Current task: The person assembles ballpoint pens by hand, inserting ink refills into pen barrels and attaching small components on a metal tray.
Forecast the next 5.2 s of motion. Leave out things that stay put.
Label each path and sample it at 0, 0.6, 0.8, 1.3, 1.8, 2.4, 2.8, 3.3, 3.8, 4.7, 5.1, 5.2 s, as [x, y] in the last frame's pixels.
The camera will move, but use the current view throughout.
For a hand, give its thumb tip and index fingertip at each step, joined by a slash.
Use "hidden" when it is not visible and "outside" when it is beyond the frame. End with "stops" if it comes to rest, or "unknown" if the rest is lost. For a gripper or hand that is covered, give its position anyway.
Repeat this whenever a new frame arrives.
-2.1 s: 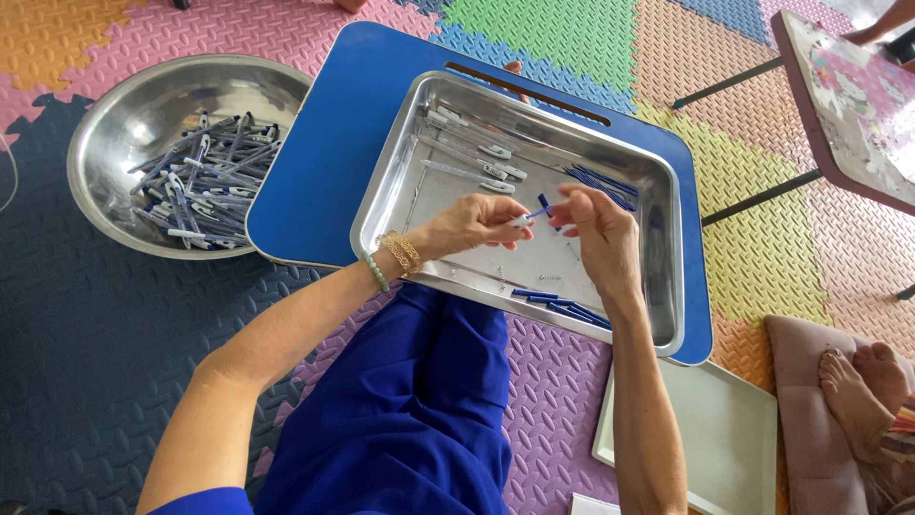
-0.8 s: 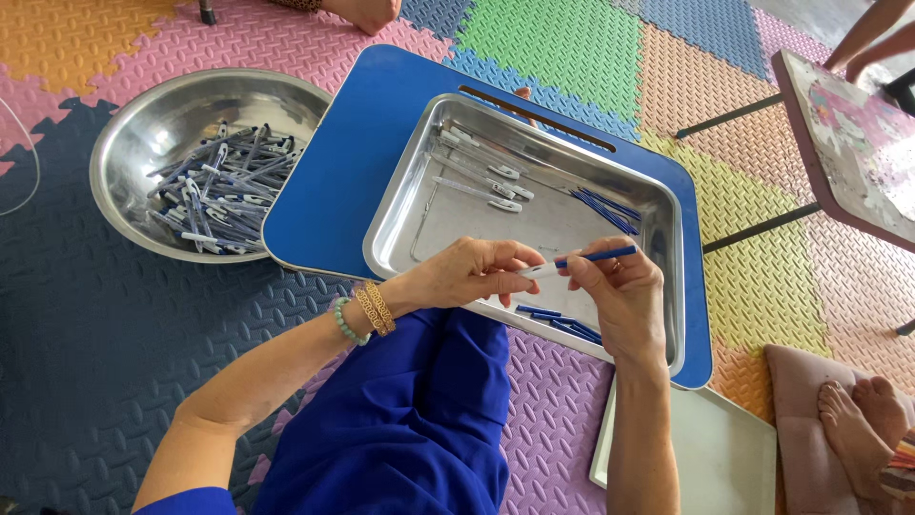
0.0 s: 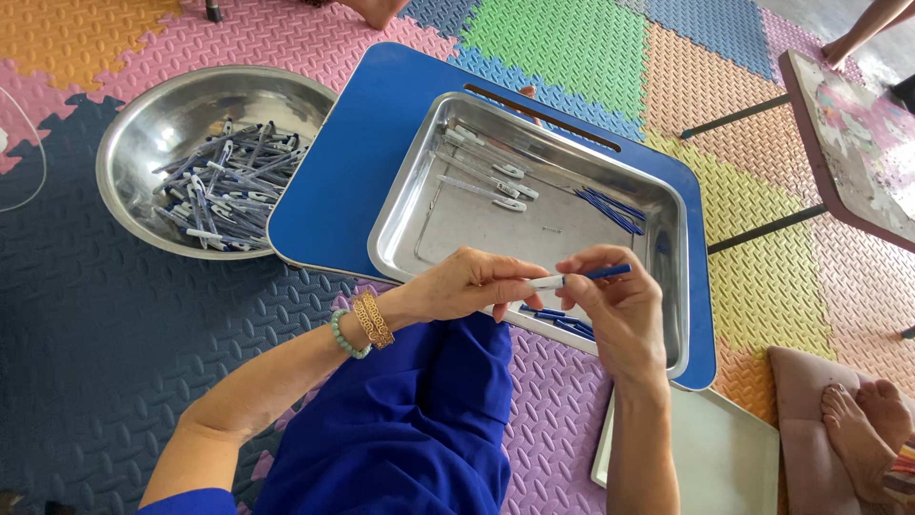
clear pen barrel with white clip: [520, 288] [515, 295] [514, 295] [519, 297] [513, 297] [496, 319] [489, 350] [483, 333] [241, 152] hidden hidden hidden
blue pen plunger: [598, 275] [595, 285] [592, 288] [591, 286] [564, 287] [543, 298] [532, 336] [528, 317] [267, 126] hidden hidden hidden
clear pen barrel with white clip: [483, 193] [483, 193] [483, 193] [483, 193] [483, 193] [483, 193] [483, 193] [483, 193] [483, 193] [499, 212] [480, 222] [480, 222]
blue ink refill: hidden hidden hidden hidden hidden hidden hidden hidden [609, 216] [607, 231] [629, 246] [635, 250]
left hand: [527, 291]/[550, 274] [523, 310]/[541, 281] [521, 310]/[538, 285] [525, 312]/[540, 285] [518, 304]/[535, 288] [502, 319]/[519, 323] [498, 348]/[509, 366] [489, 329]/[502, 345] [258, 164]/[256, 141] [503, 223]/[499, 219] [588, 262]/[587, 261] [586, 265]/[586, 262]
right hand: [572, 277]/[581, 260] [593, 280]/[591, 271] [591, 284]/[587, 276] [581, 286]/[609, 269] [569, 305]/[569, 277] [544, 321]/[551, 293] [542, 343]/[530, 333] [538, 342]/[537, 318] [616, 298]/[620, 289] [619, 256]/[618, 250] [633, 279]/[627, 269] [642, 289]/[636, 278]

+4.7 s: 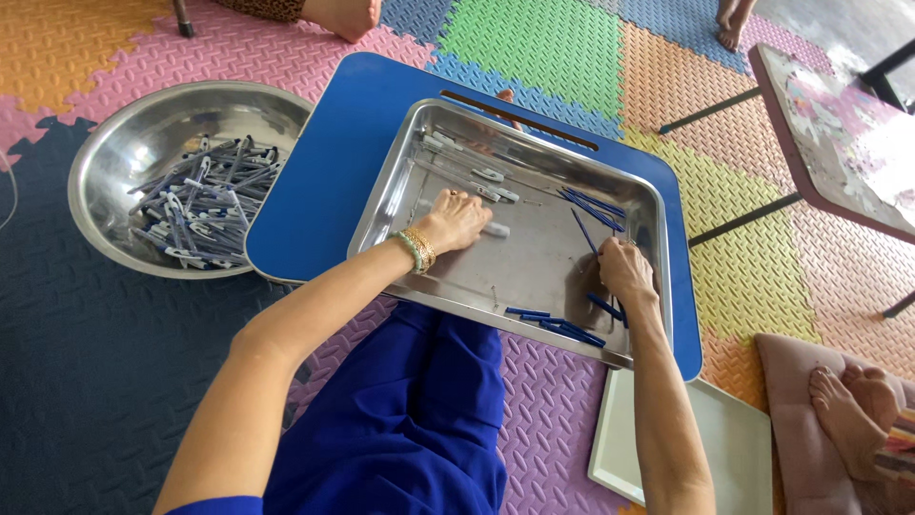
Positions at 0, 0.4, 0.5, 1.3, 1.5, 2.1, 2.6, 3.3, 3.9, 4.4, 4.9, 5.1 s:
clear pen barrel with white clip: [475, 223] [455, 236] [455, 236] [455, 236] [455, 236] [455, 236] [463, 240] [467, 247] [503, 257] [508, 229] [485, 277] [480, 284]
blue ink refill: [586, 235] [607, 249] [612, 254] [587, 296] [589, 295] [583, 297] [547, 281] [534, 274] [533, 262] hidden hidden hidden
blue pen plunger: hidden hidden hidden [520, 316] [520, 316] [520, 316] [520, 316] [520, 316] [520, 316] [520, 314] [560, 287] [549, 308]
left hand: [482, 232]/[479, 227] [570, 266]/[569, 265] [568, 269]/[568, 265] [556, 275]/[557, 271] [559, 272]/[558, 269] [556, 275]/[565, 271] [472, 253]/[478, 240] [472, 252]/[477, 245] [508, 263]/[510, 256] [519, 233]/[537, 217] [509, 280]/[521, 261] [523, 296]/[528, 286]
right hand: [600, 258]/[599, 252] [614, 280]/[607, 271] [623, 291]/[616, 280] [617, 318]/[609, 314] [621, 319]/[615, 314] [607, 314]/[600, 309] [574, 295]/[567, 294] [572, 287]/[560, 286] [556, 264]/[547, 249] [537, 323]/[529, 308] [575, 302]/[565, 291] [564, 319]/[555, 306]

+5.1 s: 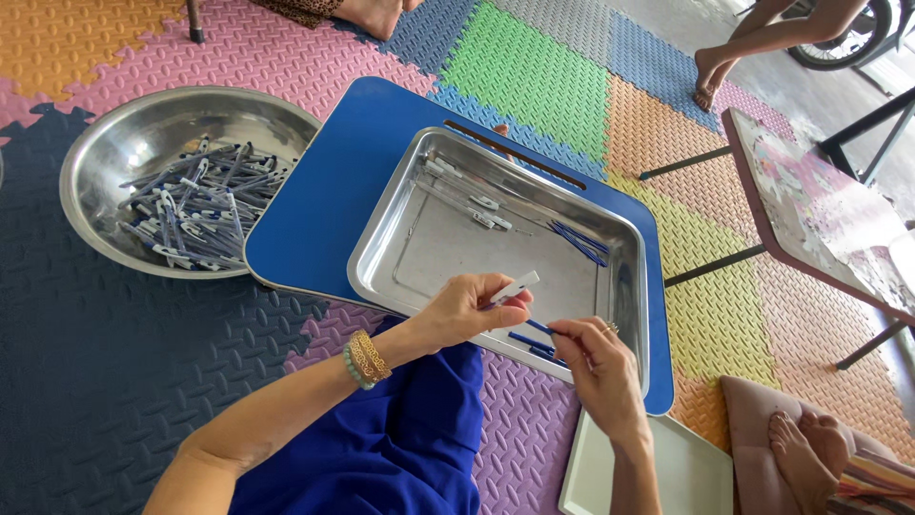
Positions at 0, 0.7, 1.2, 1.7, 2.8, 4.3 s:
clear pen barrel with white clip: [497, 298] [499, 321] [495, 334] [496, 344] [486, 348] [483, 349]
blue pen plunger: [546, 329] [567, 309] [566, 319] [562, 326] [551, 335] [530, 327]
left hand: [525, 315]/[528, 307] [508, 325]/[536, 306] [504, 341]/[534, 316] [503, 343]/[533, 340] [495, 344]/[508, 363] [505, 333]/[500, 362]
right hand: [559, 340]/[552, 328] [596, 305]/[596, 304] [569, 310]/[580, 308] [560, 316]/[565, 314] [546, 329]/[550, 326] [539, 336]/[528, 322]

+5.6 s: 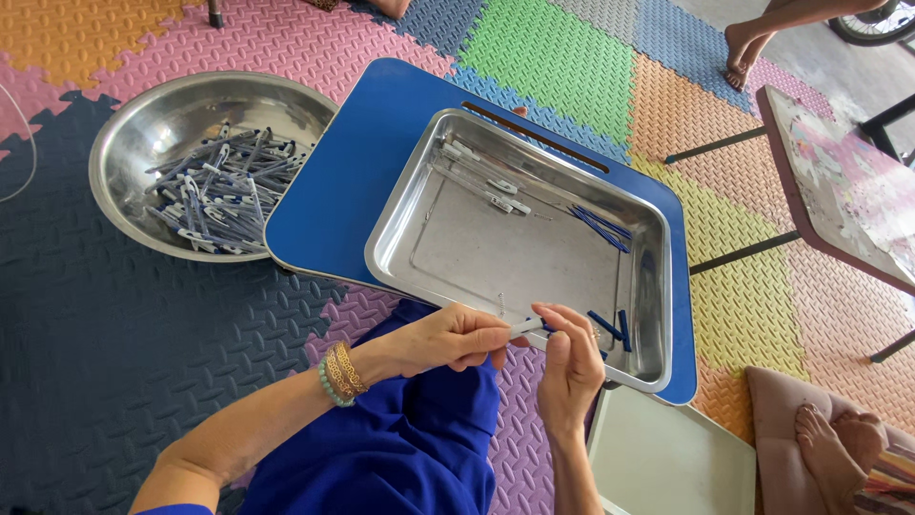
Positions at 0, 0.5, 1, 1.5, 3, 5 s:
clear pen barrel with white clip: [497, 336] [410, 243] [239, 181] hidden hidden hidden
blue pen plunger: [543, 322] [447, 205] [262, 150] hidden hidden hidden
blue ink refill: hidden hidden [596, 226] [580, 235] [490, 259] [490, 259]
blue ink refill: hidden hidden [600, 225] [586, 238] [499, 228] [499, 228]
left hand: [507, 335]/[509, 364] [407, 248]/[422, 254] [259, 182]/[256, 168] [314, 153]/[319, 143] [506, 201]/[511, 192] unknown
right hand: [556, 330]/[538, 316] [603, 302]/[606, 276] [607, 253]/[615, 241] [599, 258]/[605, 255] [544, 224]/[546, 216] [583, 299]/[578, 290]

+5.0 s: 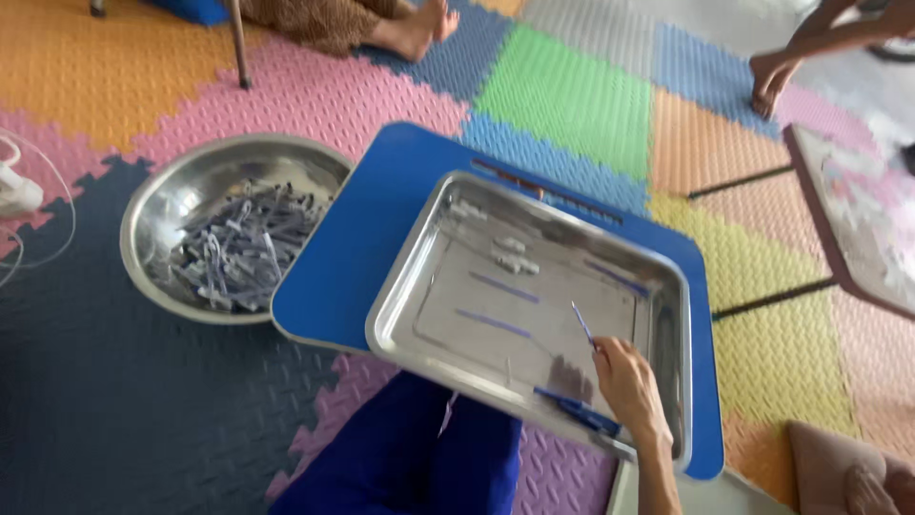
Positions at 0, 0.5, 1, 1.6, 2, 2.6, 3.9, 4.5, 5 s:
clear pen barrel with white clip: [489, 255] [489, 255] [489, 255] [489, 255] [489, 255] [489, 255] [499, 300] [502, 322] [513, 331]
blue ink refill: [583, 325] [577, 342] [581, 347] [570, 352] [548, 362] [541, 364] [560, 337] hidden hidden
blue pen plunger: hidden hidden hidden hidden [641, 399] [641, 399] hidden [634, 380] [612, 329]
small metal spring: [508, 372] [508, 372] [508, 372] [508, 362] [518, 340] [522, 351] hidden hidden hidden
right hand: [599, 357]/[594, 347] [595, 365]/[591, 356] [603, 374]/[598, 363] [594, 383]/[588, 371] [575, 386]/[568, 374] [551, 375]/[545, 368] [584, 355]/[579, 348] [640, 386]/[641, 383] [616, 333]/[634, 309]

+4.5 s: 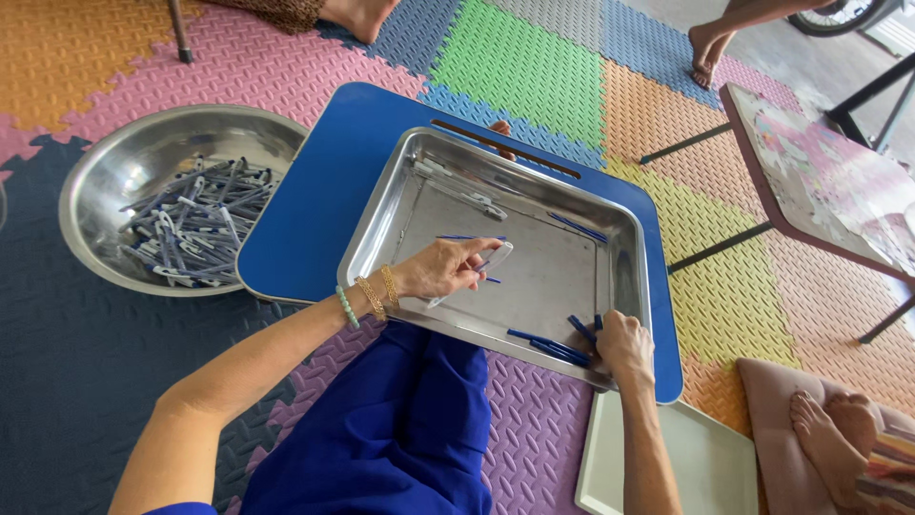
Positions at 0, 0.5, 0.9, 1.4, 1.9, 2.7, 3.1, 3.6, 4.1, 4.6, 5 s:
clear pen barrel with white clip: [472, 273] [483, 277] [482, 288] [483, 293] [489, 306] [468, 322] [370, 289] [183, 241] [196, 220] [203, 219] hidden
blue pen plunger: [599, 326] [576, 265] [553, 270] [552, 276] [547, 281] [520, 287] [407, 242] [196, 183] [218, 190] hidden hidden
left hand: [479, 275]/[503, 247] [495, 285]/[516, 265] [497, 287]/[519, 268] [497, 290]/[522, 273] [500, 292]/[527, 282] [497, 294]/[520, 287] [382, 264]/[411, 257] [196, 219]/[209, 215] [219, 198]/[221, 229] [222, 210]/[221, 189] [315, 158]/[316, 131]
right hand: [605, 331]/[605, 329] [580, 269]/[595, 245] [561, 268]/[575, 255] [561, 270]/[567, 253] [550, 274]/[550, 262] [531, 299]/[525, 280] [584, 312]/[584, 304] [570, 319]/[570, 312] [579, 317]/[578, 312] [575, 316]/[575, 311] [593, 311]/[591, 300]

